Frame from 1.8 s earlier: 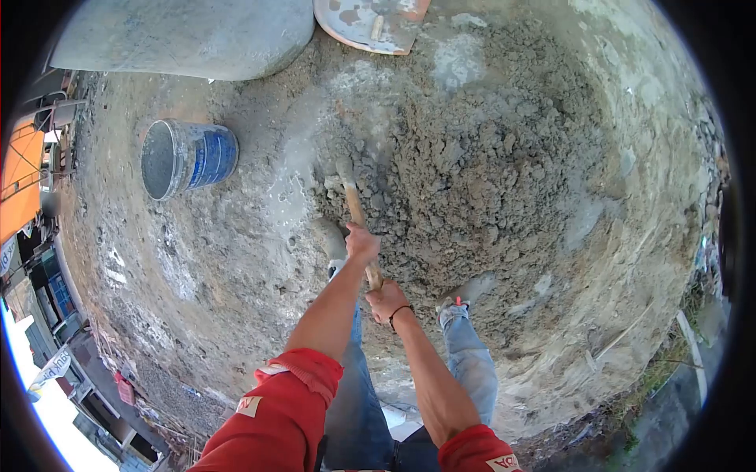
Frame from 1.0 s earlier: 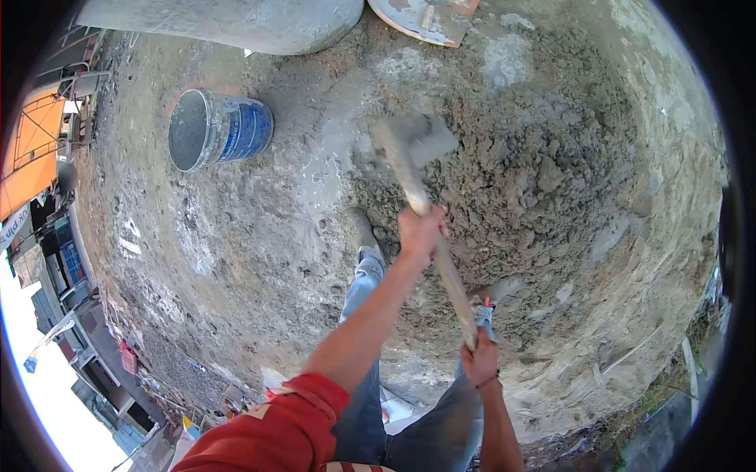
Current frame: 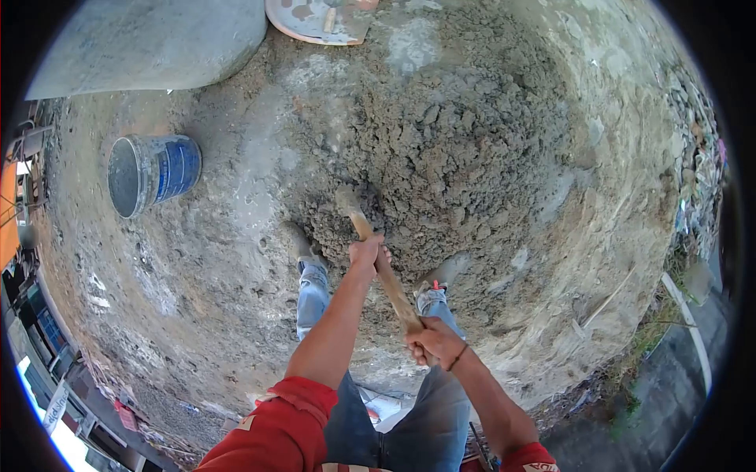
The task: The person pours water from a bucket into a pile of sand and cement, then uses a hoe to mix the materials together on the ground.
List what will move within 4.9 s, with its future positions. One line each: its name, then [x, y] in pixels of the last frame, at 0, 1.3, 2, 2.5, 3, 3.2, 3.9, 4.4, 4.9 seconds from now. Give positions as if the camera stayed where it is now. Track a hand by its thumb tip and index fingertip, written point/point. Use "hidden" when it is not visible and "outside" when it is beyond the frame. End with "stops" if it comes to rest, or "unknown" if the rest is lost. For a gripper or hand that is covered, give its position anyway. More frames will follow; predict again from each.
wooden-handled hoe: [367, 236] [376, 233] [499, 237] [296, 263] [251, 210] [293, 241] [423, 281] [327, 190] [323, 187]
left hand: [385, 237]/[383, 242] [395, 250]/[383, 248] [539, 232]/[535, 240] [313, 261]/[311, 264] [266, 217]/[260, 220] [310, 259]/[299, 257] [419, 253]/[417, 258] [343, 179]/[342, 183] [340, 205]/[328, 203]
right hand: [409, 338]/[413, 339] [392, 312]/[395, 315] [584, 298]/[589, 285] [355, 363]/[365, 352] [275, 283]/[285, 272] [309, 323]/[320, 317] [515, 369]/[518, 361] [422, 297]/[427, 282] [346, 265]/[356, 260]

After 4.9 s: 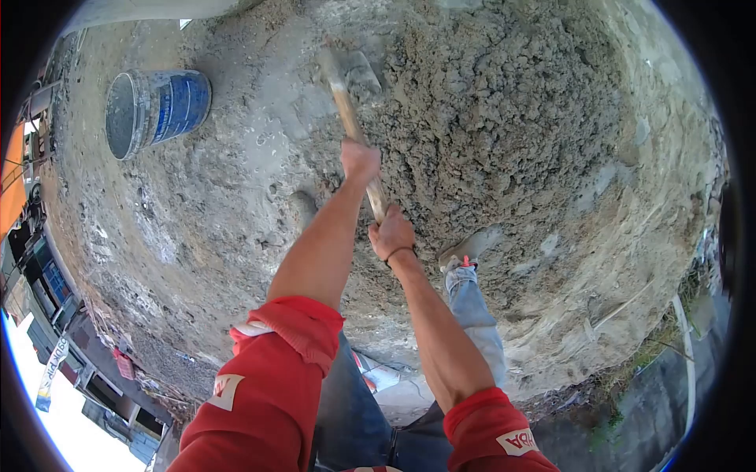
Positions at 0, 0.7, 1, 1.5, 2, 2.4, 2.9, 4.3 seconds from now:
wooden-handled hoe: [351, 124] [446, 282] [563, 254] [251, 166] [251, 189] [332, 248] [402, 297] [230, 198]
left hand: [371, 148]/[355, 144] [452, 262]/[449, 266] [592, 249]/[586, 254] [272, 150]/[264, 158] [272, 195]/[261, 196] [349, 265]/[333, 259] [400, 267]/[398, 271] [245, 202]/[239, 202]
right hand: [370, 223]/[384, 217] [489, 383]/[493, 386] [637, 361]/[643, 348] [342, 277]/[351, 262] [291, 270]/[303, 254] [355, 334]/[365, 332] [453, 375]/[461, 366] [262, 264]/[271, 252]

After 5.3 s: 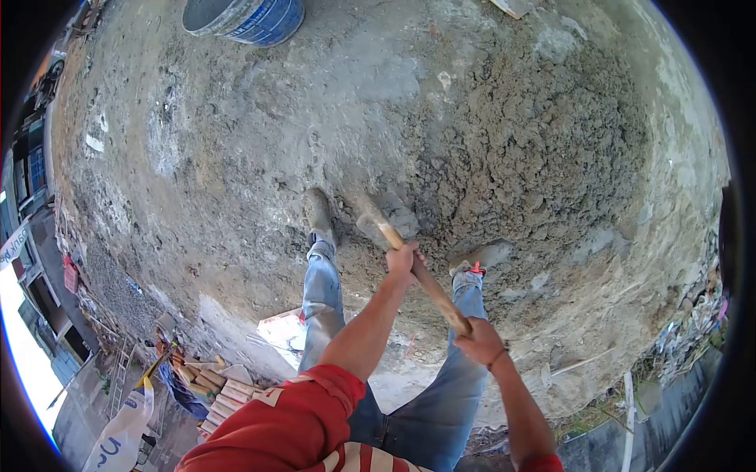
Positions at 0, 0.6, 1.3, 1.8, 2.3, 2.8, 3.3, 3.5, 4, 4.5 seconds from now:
wooden-handled hoe: [402, 248] [306, 173] [394, 245] [531, 250] [451, 308] [451, 279] [578, 297] [597, 257] [705, 188] [560, 190]
left hand: [419, 245]/[416, 248] [322, 178]/[313, 177] [407, 263]/[396, 259] [537, 239]/[534, 242] [414, 299]/[418, 305] [420, 287]/[420, 285] [541, 244]/[539, 248] [626, 247]/[624, 251] [708, 225]/[707, 219] [568, 218]/[557, 204]
right hand: [457, 340]/[464, 331] [347, 284]/[354, 274] [401, 324]/[405, 323] [582, 364]/[586, 356] [529, 298]/[541, 285] [500, 236]/[499, 246] [645, 349]/[638, 351] [605, 340]/[597, 344] [617, 274]/[617, 273] [480, 291]/[481, 290]

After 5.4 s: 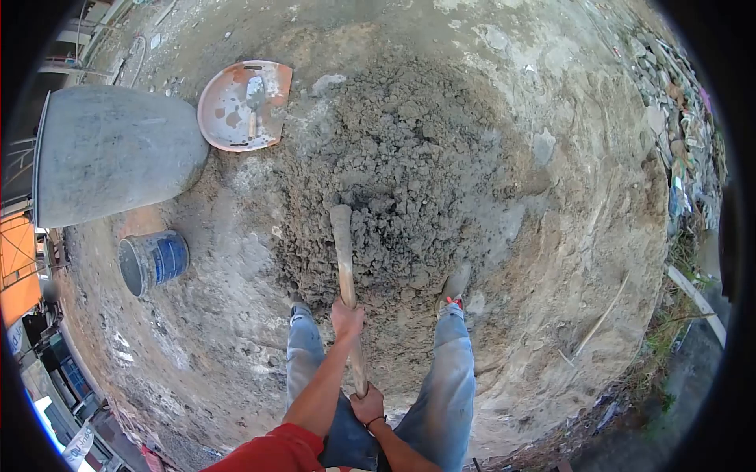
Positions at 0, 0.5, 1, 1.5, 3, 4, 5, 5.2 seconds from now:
wooden-handled hoe: [347, 287] [371, 98] [339, 230] [355, 287] [346, 179] [309, 117] [336, 163] [313, 100]
left hand: [359, 302]/[351, 300] [386, 114]/[381, 115] [353, 270]/[348, 268] [362, 306]/[357, 304] [364, 213]/[360, 214] [322, 127]/[308, 122] [351, 179]/[343, 179] [323, 120]/[307, 109]
right hand: [354, 388]/[361, 381] [377, 204]/[388, 195] [340, 343]/[350, 333] [346, 380]/[349, 377] [355, 308]/[364, 299] [317, 175]/[327, 172] [374, 292]/[385, 281] [302, 177]/[308, 174]

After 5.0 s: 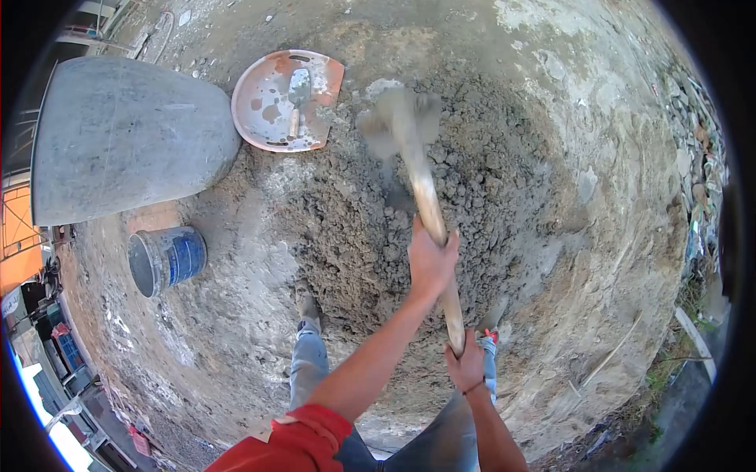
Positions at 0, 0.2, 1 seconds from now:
wooden-handled hoe: [428, 203] [399, 118] [382, 244]
left hand: [454, 233]/[441, 229] [405, 141]/[386, 125] [390, 264]/[380, 255]
right hand: [448, 345]/[460, 335] [376, 208]/[381, 204] [371, 330]/[376, 332]

